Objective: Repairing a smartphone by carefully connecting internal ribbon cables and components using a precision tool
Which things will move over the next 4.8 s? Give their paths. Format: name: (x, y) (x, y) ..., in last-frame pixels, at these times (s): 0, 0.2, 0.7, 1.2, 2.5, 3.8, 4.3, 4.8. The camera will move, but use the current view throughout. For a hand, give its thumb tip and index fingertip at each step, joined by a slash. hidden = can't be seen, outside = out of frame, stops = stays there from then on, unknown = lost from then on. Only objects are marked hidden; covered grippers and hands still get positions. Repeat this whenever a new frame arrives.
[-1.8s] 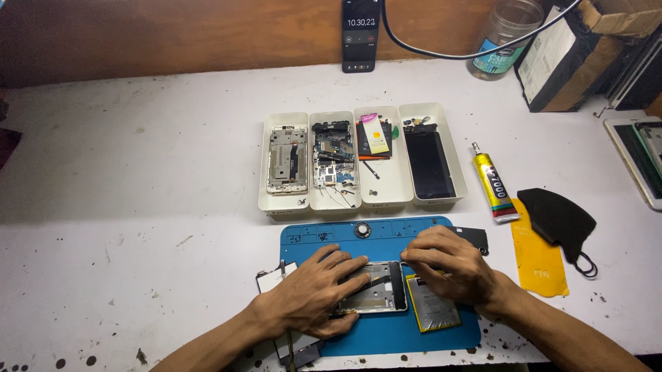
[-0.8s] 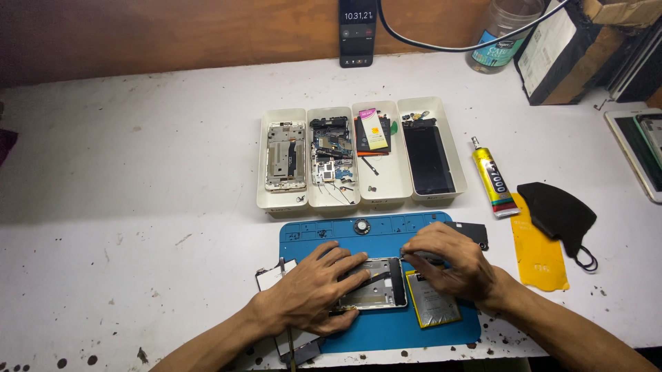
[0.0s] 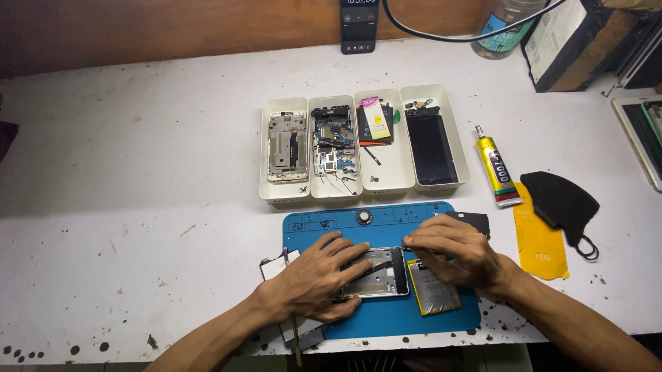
precision screwdriver: (409, 248) (409, 248) (409, 251) (407, 247) (405, 245) (397, 252) (387, 225) (381, 233)
left hand: (360, 303)/(373, 262) (360, 303)/(374, 263) (359, 303)/(373, 264) (357, 297)/(371, 263) (359, 297)/(372, 262) (357, 298)/(366, 259) (369, 287)/(367, 243) (368, 282)/(363, 244)
right hand: (411, 251)/(407, 242) (411, 251)/(408, 242) (410, 255)/(407, 245) (412, 242)/(405, 246) (406, 241)/(400, 240) (404, 255)/(396, 254) (398, 231)/(393, 234) (391, 241)/(383, 243)

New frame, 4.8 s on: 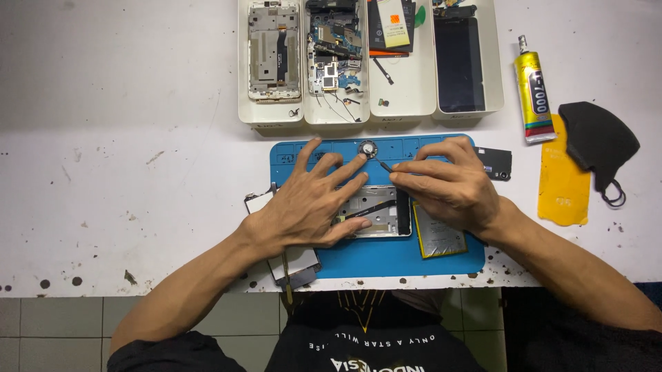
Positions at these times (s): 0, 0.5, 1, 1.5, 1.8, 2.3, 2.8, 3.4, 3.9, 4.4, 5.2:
precision screwdriver: (389, 168) (385, 171) (387, 174) (391, 167) (392, 164) (385, 166) (401, 181) (396, 181) (333, 149) (300, 149) (297, 149)
left hand: (369, 223)/(365, 179) (368, 223)/(366, 179) (369, 222)/(366, 179) (371, 224)/(367, 180) (370, 225)/(366, 180) (370, 225)/(366, 180) (368, 220)/(367, 176) (269, 116)/(277, 102) (249, 108)/(265, 103) stops
right hand: (400, 178)/(391, 180) (398, 186)/(390, 188) (400, 189)/(395, 192) (402, 179)/(393, 176) (409, 182)/(394, 181) (404, 181)/(388, 180) (407, 183)/(399, 182) (399, 182)/(394, 180) (321, 151)/(316, 147) (296, 151)/(289, 144) (295, 150)/(287, 144)

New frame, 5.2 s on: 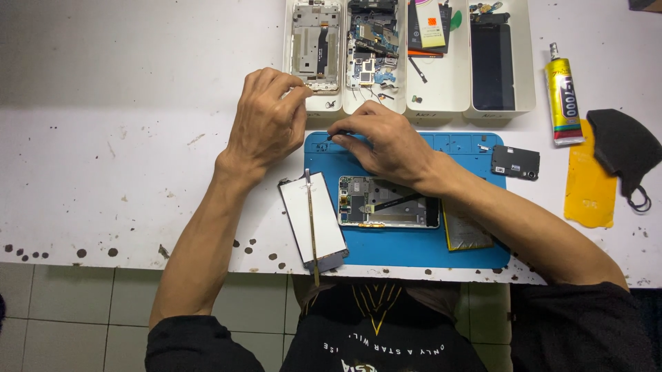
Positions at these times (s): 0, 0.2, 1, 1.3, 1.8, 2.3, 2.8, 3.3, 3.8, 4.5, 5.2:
precision screwdriver: (339, 135) (345, 132) (485, 176) (474, 181) (468, 176) (466, 175) (466, 174) (466, 169) (479, 163) (474, 163) (452, 178)
left hand: (297, 99)/(310, 97) (297, 99)/(311, 97) (392, 228)/(410, 188) (392, 224)/(406, 183) (391, 225)/(407, 182) (391, 224)/(407, 183) (394, 228)/(408, 182) (426, 235)/(436, 187) (428, 236)/(442, 186) (384, 195)/(390, 170) (384, 228)/(410, 175)
right hand: (338, 136)/(331, 130) (344, 132)/(337, 128) (483, 170)/(479, 168) (475, 174)/(470, 172) (469, 169)/(465, 167) (465, 168)/(462, 166) (465, 167)/(462, 165) (464, 167)/(461, 165) (478, 155)/(473, 154) (477, 155)/(472, 155) (464, 191)/(454, 171)

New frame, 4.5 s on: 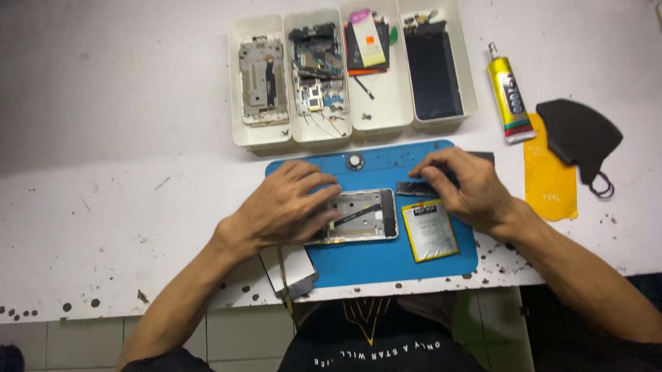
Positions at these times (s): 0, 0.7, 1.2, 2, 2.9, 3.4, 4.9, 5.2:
precision screwdriver: (420, 174) (404, 190) (402, 186) (410, 179) (395, 189) stops
left hand: (338, 216)/(342, 190) (341, 248)/(360, 193) (340, 248)/(358, 194) (339, 243)/(353, 198) (341, 241)/(350, 202) (340, 241)/(351, 202) (282, 175)/(303, 168) (277, 177)/(291, 168)
right hand: (420, 166)/(418, 165) (418, 200)/(404, 182) (429, 206)/(401, 195) (416, 181)/(400, 170) (403, 177)/(398, 176) (398, 183)/(392, 180) (404, 188)/(397, 184) (403, 190)/(400, 188)

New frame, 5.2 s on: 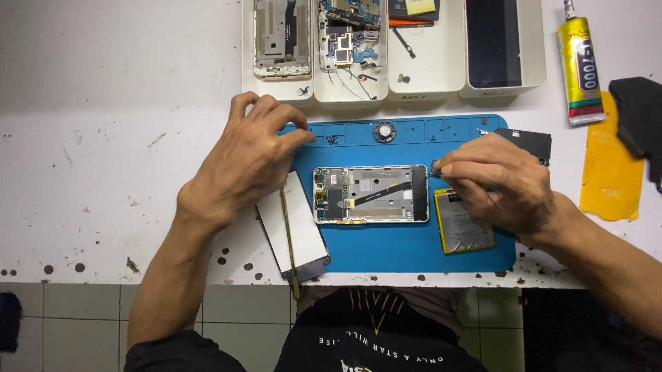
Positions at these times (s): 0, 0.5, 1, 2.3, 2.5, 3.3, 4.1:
left hand: (294, 145)/(312, 135) (313, 150)/(307, 150) (319, 154)/(334, 153) (320, 155)/(333, 158) stops

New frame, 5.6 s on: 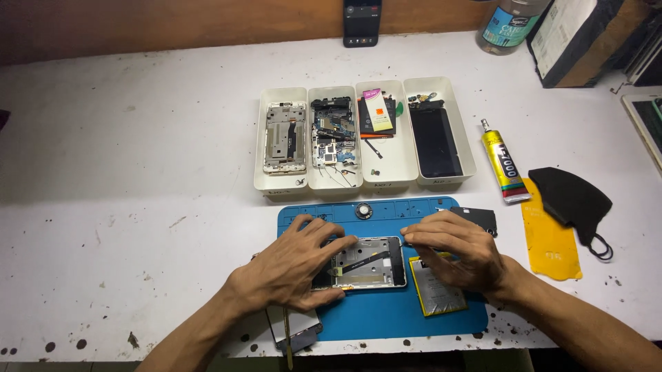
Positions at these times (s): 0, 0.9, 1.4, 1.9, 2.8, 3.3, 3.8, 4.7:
precision screwdriver: (408, 241) (405, 240) (404, 239) (406, 240) (409, 243) (411, 224) (401, 204) (399, 215)
left hand: (345, 298)/(357, 240) (346, 295)/(359, 241) (344, 292)/(355, 247) (344, 293)/(355, 245) (348, 299)/(354, 247) (359, 254)/(363, 217) stops
right hand: (412, 247)/(406, 239) (409, 248)/(406, 238) (411, 240)/(402, 238) (412, 239)/(402, 236) (412, 247)/(404, 238) (418, 229)/(417, 229) (406, 208)/(401, 205) (407, 218)/(403, 214)

